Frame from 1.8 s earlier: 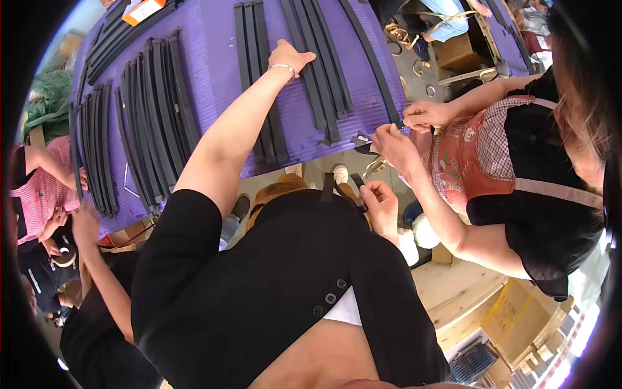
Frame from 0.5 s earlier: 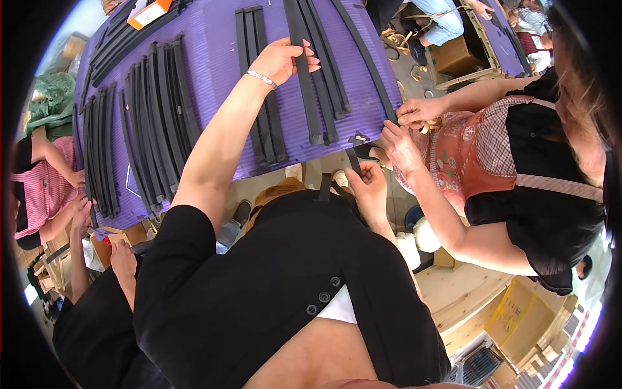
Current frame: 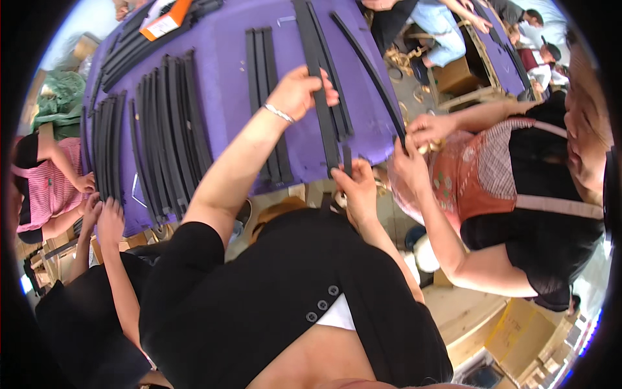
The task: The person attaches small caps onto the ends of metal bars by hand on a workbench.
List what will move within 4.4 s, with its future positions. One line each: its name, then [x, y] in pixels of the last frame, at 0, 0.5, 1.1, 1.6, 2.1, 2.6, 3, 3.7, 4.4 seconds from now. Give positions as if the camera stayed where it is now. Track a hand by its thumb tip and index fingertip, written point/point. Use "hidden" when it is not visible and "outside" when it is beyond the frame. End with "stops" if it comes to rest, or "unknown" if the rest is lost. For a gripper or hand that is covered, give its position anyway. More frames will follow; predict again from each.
long black metal bar: [320, 92] [294, 61] [284, 84] [295, 88] [299, 92] [298, 86] [291, 84] [313, 114] [322, 149]
black adhesive tape strip: [347, 161] [339, 161] [357, 178] [358, 184] [359, 185] [361, 183] [362, 186] [370, 192] [396, 195]
left hand: [320, 81]/[325, 74] [311, 89]/[314, 82] [303, 95]/[293, 93] [307, 104]/[292, 95] [310, 103]/[295, 96] [304, 103]/[299, 102] [304, 104]/[305, 101] [318, 104]/[317, 100] [318, 116]/[305, 98]
right hand: [335, 172]/[346, 166] [330, 169]/[338, 169] [355, 187]/[360, 186] [356, 191]/[360, 191] [357, 192]/[360, 191] [359, 190]/[362, 190] [360, 194]/[364, 193] [367, 200]/[372, 198] [396, 203]/[399, 200]

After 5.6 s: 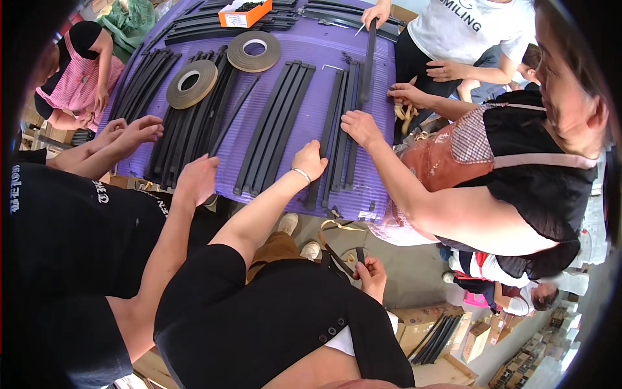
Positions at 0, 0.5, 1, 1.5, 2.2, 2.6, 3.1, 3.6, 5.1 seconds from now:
long black metal bar: [328, 131] [329, 129] [326, 128] [326, 128] [326, 128] [326, 128] [336, 145] [334, 143] [321, 146]
black adhesive tape strip: [361, 257] [359, 255] [367, 275] [364, 278] [366, 300] [366, 299] [364, 295] [365, 291] [366, 278]
left hand: [324, 158]/[316, 147] [321, 162]/[315, 153] [308, 145]/[308, 138] [313, 158]/[306, 147] [330, 175]/[322, 163] [331, 173]/[327, 166] [346, 168]/[331, 160] [332, 160]/[332, 163] [316, 187]/[309, 176]
right hand: [358, 264]/[362, 262] [358, 261]/[361, 260] [368, 279]/[370, 281] [365, 282]/[367, 284] [367, 302]/[369, 304] [369, 302]/[371, 305] [367, 297]/[368, 299] [367, 293]/[368, 294] [369, 280]/[371, 282]

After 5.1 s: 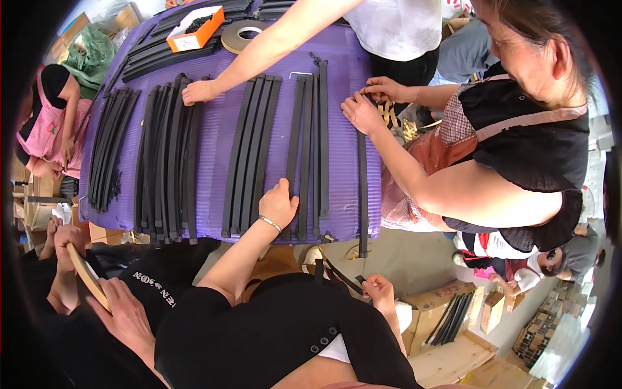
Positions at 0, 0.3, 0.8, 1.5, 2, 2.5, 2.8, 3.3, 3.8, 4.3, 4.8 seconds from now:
black adhesive tape strip: [361, 281] [356, 279] [348, 293] [349, 288] [366, 273] [367, 280] [368, 281] [367, 282] [364, 282] [362, 282] [357, 282]
small black cap: hidden hidden hidden hidden [283, 163] [278, 231] [284, 230] [281, 228] [277, 227] [272, 229] [275, 232]
left hand: [293, 197]/[284, 187] [292, 146]/[288, 146] [303, 57]/[305, 51] [299, 67]/[303, 63] [278, 157]/[279, 157] [278, 235]/[275, 233] [284, 235]/[279, 229] [282, 234]/[276, 224] [278, 231]/[273, 221] [273, 233]/[269, 223] [271, 232]/[269, 228]

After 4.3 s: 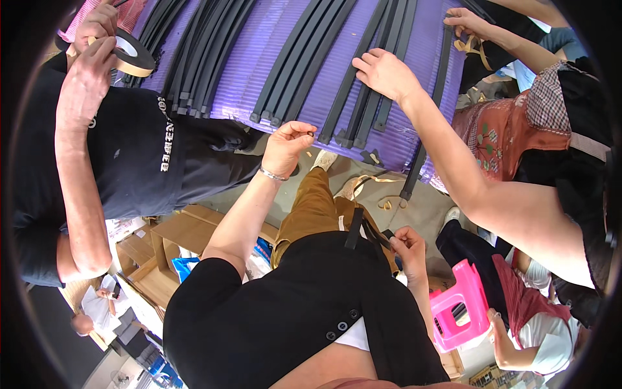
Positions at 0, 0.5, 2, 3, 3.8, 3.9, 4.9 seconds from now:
black adhesive tape strip: [388, 235] [383, 233] [382, 230] [380, 227] [384, 230] [383, 229] [380, 223]
left hand: [310, 138]/[310, 127] [308, 137]/[308, 133] [310, 136]/[312, 131] [324, 143]/[311, 135] [328, 143]/[314, 135] [329, 143]/[314, 134] [287, 121]/[297, 136]
right hand: [390, 239]/[395, 241] [386, 236]/[390, 237] [385, 233]/[389, 234] [384, 230]/[388, 232] [384, 234]/[388, 234] [385, 233]/[388, 234] [384, 228]/[387, 229]

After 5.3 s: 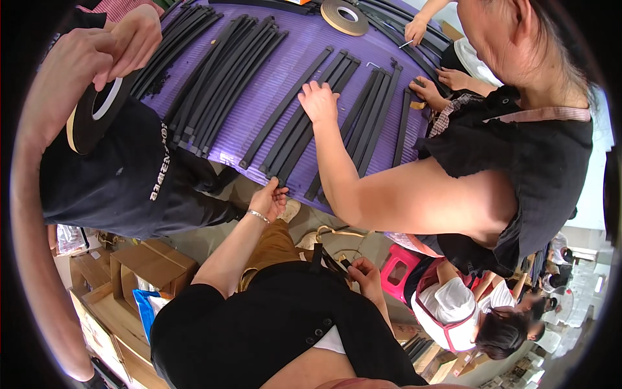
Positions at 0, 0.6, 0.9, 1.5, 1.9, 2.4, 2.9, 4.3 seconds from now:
long black metal bar: [294, 122] [294, 122] [294, 122] [294, 122] [294, 122] [294, 122] [294, 122] [301, 108]
long black metal bar: [301, 126] [301, 126] [301, 126] [301, 126] [301, 126] [301, 126] [301, 126] [309, 113]
left hand: [273, 175]/[282, 189] [274, 177]/[283, 189] [276, 176]/[285, 189] [283, 182]/[289, 194] [284, 182]/[289, 194] [285, 189]/[289, 195] [277, 182]/[268, 171] [275, 171]/[272, 178]

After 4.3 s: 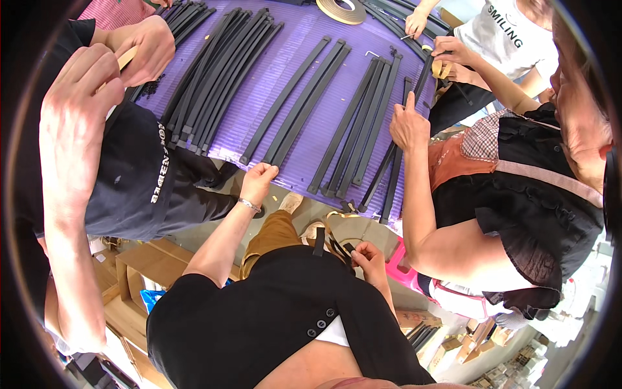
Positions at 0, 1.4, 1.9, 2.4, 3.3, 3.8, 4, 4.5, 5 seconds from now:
black adhesive tape strip: [349, 249] [350, 248] [348, 243] [351, 240] [349, 238] [347, 236] [352, 238] [354, 240] [357, 245]
long black metal bar: [281, 97] [281, 97] [281, 97] [285, 93] [300, 77] [290, 79] [289, 77] [279, 89] [279, 89]
long black metal bar: [299, 101] [300, 103] [299, 101] [303, 99] [306, 83] [298, 84] [296, 82] [287, 93] [287, 93]
long black metal bar: [308, 105] [314, 111] [314, 110] [314, 110] [314, 87] [305, 89] [304, 87] [293, 99] [293, 99]
left hand: [277, 165]/[274, 172] [276, 174]/[265, 171] [269, 160]/[260, 156] [273, 124]/[262, 119] [304, 106]/[297, 97] [299, 104]/[276, 90] [296, 102]/[274, 90] [295, 118]/[283, 113] [308, 162]/[300, 162]

